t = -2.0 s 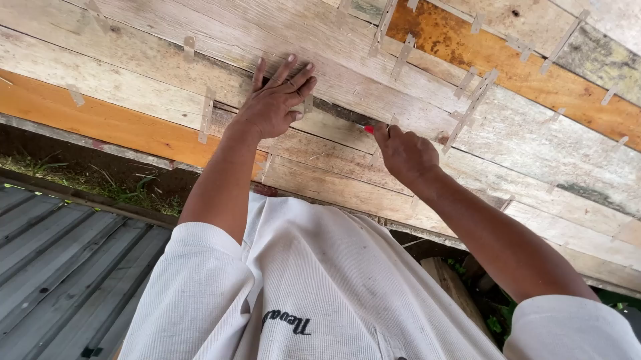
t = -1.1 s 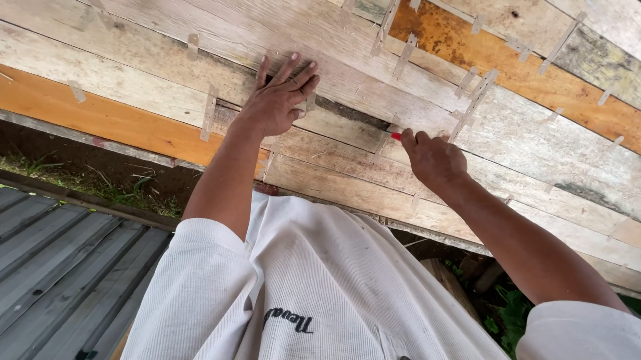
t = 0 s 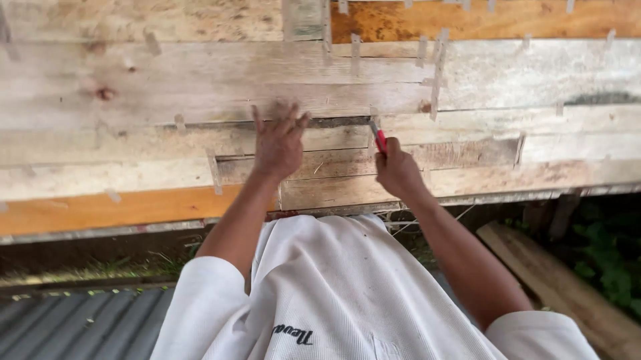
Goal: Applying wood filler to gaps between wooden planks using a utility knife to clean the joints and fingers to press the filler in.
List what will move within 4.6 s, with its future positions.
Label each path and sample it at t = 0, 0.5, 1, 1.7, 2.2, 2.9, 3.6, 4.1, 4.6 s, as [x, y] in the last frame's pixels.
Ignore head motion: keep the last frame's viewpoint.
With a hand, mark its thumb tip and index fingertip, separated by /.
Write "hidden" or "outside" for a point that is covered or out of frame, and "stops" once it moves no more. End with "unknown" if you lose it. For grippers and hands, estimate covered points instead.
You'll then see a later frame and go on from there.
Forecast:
red utility knife: [380, 139] [370, 135] [368, 131] [367, 132] [359, 135] [319, 134] [301, 135] stops
left hand: [298, 137]/[310, 116] [347, 139]/[350, 122] [353, 137]/[351, 119] [350, 132]/[350, 124] [326, 137]/[323, 123] [286, 129]/[282, 111] [286, 129]/[280, 96] [285, 129]/[279, 96] [282, 124]/[280, 95]
right hand: [373, 158]/[380, 154] [360, 151]/[369, 150] [356, 147]/[365, 144] [357, 151]/[366, 149] [373, 155]/[369, 139] [321, 154]/[327, 145] [299, 154]/[306, 151] [305, 157]/[303, 154] [303, 161]/[304, 156]

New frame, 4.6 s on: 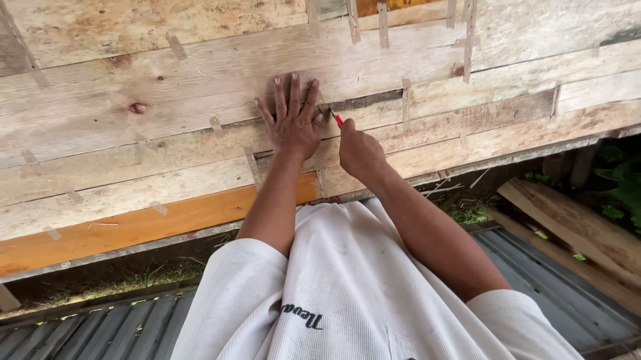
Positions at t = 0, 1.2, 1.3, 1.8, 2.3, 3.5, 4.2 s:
red utility knife: [339, 120] [352, 121] [346, 120] [340, 122] [341, 123] [353, 112] [363, 116]
left hand: [320, 110]/[315, 80] [320, 113]/[317, 82] [321, 113]/[317, 83] [321, 113]/[316, 82] [321, 111]/[318, 81] [327, 109]/[323, 78] [326, 112]/[331, 86]
right hand: [348, 145]/[347, 140] [360, 142]/[363, 139] [353, 140]/[357, 138] [348, 142]/[351, 139] [351, 147]/[351, 142] [381, 116]/[370, 105] [367, 126]/[377, 118]

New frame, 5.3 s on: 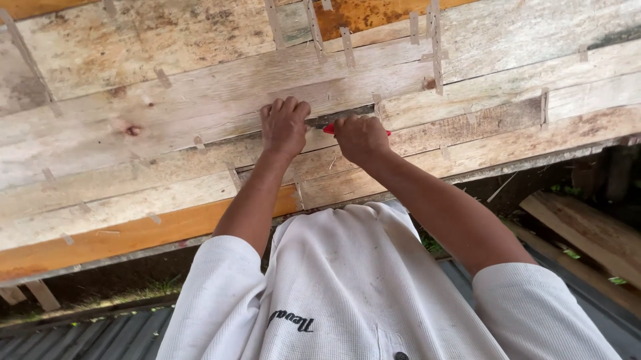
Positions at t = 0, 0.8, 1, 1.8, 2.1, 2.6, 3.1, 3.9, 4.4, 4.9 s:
red utility knife: [330, 129] [366, 118] [380, 115] [384, 116] [385, 117] [387, 119] [384, 121] [378, 127] [396, 116] [394, 86]
thin dark wood sliver: [340, 115] [340, 115] [340, 115] [340, 115] [340, 115] [340, 115] [358, 111] [344, 112] [309, 75] [317, 70]
left hand: [308, 128]/[305, 117] [306, 128]/[302, 116] [306, 127]/[302, 116] [308, 128]/[304, 117] [315, 132]/[311, 124] [340, 127]/[332, 117] [338, 117]/[337, 116] [325, 119]/[326, 119] [292, 102]/[300, 77] [323, 118]/[313, 84]
right hand: [344, 134]/[348, 127] [387, 120]/[386, 120] [401, 118]/[401, 118] [406, 124]/[405, 123] [405, 125]/[406, 126] [402, 127]/[407, 126] [401, 131]/[401, 128] [385, 137]/[390, 136] [379, 127]/[390, 125] [378, 99]/[394, 100]

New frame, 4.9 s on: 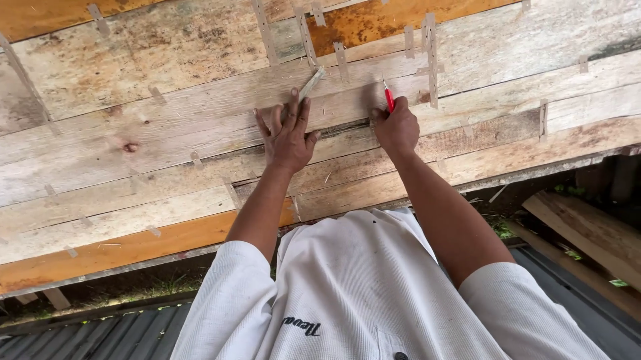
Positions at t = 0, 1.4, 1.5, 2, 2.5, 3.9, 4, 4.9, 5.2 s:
red utility knife: [390, 99] [365, 115] [356, 119] [402, 146] [478, 249] outside outside outside outside
thin dark wood sliver: [311, 83] [306, 89] [311, 104] [372, 140] [421, 230] hidden hidden hidden hidden
left hand: [318, 132]/[307, 99] [291, 118]/[287, 115] [291, 123]/[284, 113] [347, 150]/[349, 148] [411, 239]/[422, 227] outside outside outside outside
right hand: [374, 112]/[390, 113] [344, 125]/[351, 113] [335, 128]/[344, 112] [383, 142]/[395, 134] [470, 242]/[481, 245] outside outside outside outside

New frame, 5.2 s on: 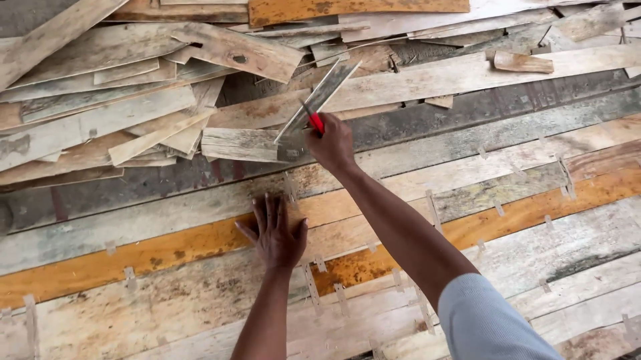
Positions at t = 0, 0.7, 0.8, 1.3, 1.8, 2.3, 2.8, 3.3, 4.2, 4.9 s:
red utility knife: [316, 122] [339, 316] outside [432, 355] outside outside outside outside outside [393, 281]
short wide veneer piece with dark stain: [320, 98] outside outside outside outside outside outside outside outside [317, 295]
left hand: [306, 222]/[283, 197] outside/[288, 343] outside outside outside outside outside outside outside [253, 326]/[251, 310]
right hand: [314, 131]/[311, 133] [332, 336]/[334, 331] outside outside/[423, 350] outside outside outside outside outside [373, 291]/[378, 283]

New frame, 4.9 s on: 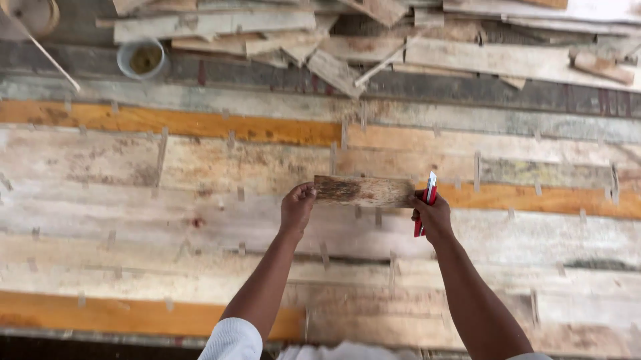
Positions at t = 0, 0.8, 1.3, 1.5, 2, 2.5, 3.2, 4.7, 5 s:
red utility knife: [429, 196] [409, 63] [331, 45] [365, 72] [433, 250] [423, 259] [421, 261] [400, 256] [401, 261]
short wide veneer piece with dark stain: [364, 191] [366, 67] [382, 66] [382, 66] hidden hidden hidden hidden hidden
narrow pale veneer strip: [285, 42] [285, 42] [293, 43] [318, 76] [378, 241] [372, 255] [372, 255] [372, 257] [377, 260]
left hand: [313, 191]/[312, 184] [284, 56]/[279, 39] [259, 59]/[263, 52] [284, 96]/[288, 90] [338, 243]/[347, 235] [333, 248]/[339, 244] [334, 247]/[338, 245] [350, 259]/[347, 252] [360, 265]/[357, 261]
right hand: [410, 199]/[415, 197] [393, 68]/[404, 58] [327, 54]/[330, 44] [347, 74]/[356, 66] [419, 248]/[420, 249] [412, 263]/[413, 268] [412, 264]/[415, 269] [392, 261]/[399, 257] [395, 264]/[398, 257]

